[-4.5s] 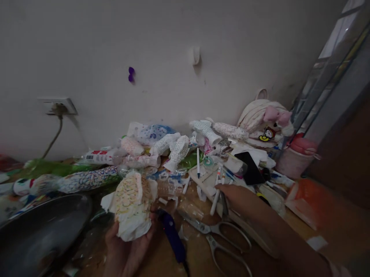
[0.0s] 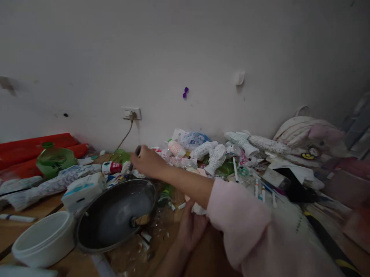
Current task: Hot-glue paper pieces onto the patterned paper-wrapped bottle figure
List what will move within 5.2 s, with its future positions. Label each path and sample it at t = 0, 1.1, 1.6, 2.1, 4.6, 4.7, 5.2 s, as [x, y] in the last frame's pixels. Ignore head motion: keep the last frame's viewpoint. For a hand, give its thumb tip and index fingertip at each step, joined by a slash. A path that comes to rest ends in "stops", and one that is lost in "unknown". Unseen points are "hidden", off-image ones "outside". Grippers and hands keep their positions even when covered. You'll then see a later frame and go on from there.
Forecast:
gray marker with white collar: [134, 159] [242, 236] [243, 230] [236, 235] hidden [285, 209] [255, 233]
right hand: [131, 158]/[135, 160] [228, 227]/[230, 229] [231, 224]/[232, 223] [221, 226]/[222, 226] unknown

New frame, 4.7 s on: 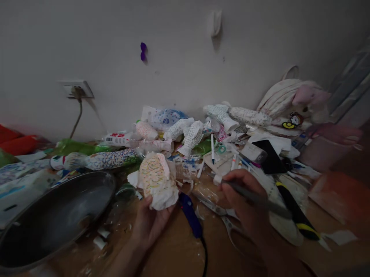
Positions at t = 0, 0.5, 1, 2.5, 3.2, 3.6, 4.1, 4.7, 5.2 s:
patterned paper-wrapped bottle figure: [157, 178] [162, 178] [161, 178] [162, 181] [162, 182] [162, 186] [166, 187] [165, 189] [163, 192]
gray marker with white collar: [250, 195] [223, 214] [222, 215] [249, 261] [244, 265] [234, 261] [223, 256] [211, 250] [212, 260]
left hand: [153, 197]/[162, 181] [156, 197]/[166, 180] [156, 195]/[167, 173] [155, 199]/[167, 173] [159, 203]/[167, 176] [155, 213]/[166, 185] [157, 213]/[174, 184] [152, 213]/[170, 198] [148, 218]/[168, 203]
right hand: [221, 189]/[223, 190] [222, 221]/[223, 229] [223, 223]/[223, 230] [233, 259]/[227, 267] [222, 250]/[217, 244] unknown

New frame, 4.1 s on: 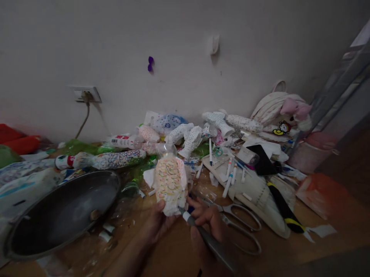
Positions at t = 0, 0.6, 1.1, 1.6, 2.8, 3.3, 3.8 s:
gray marker with white collar: [219, 239] [209, 236] [210, 243] hidden hidden [238, 180] [238, 180]
white marker with dark teal tip: [210, 152] [210, 152] [210, 152] [210, 152] [214, 145] [213, 243] hidden
left hand: [163, 203]/[177, 180] [160, 203]/[174, 190] [157, 206]/[173, 194] [156, 201]/[173, 179] [156, 201]/[170, 185] [161, 201]/[170, 184] [163, 198]/[173, 189]

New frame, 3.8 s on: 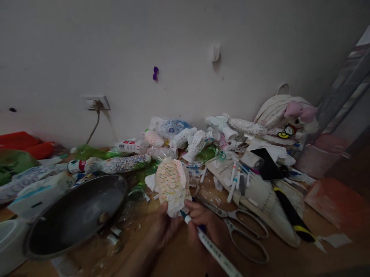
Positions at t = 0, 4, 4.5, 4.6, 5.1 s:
patterned paper-wrapped bottle figure: [172, 184] hidden hidden hidden [159, 181]

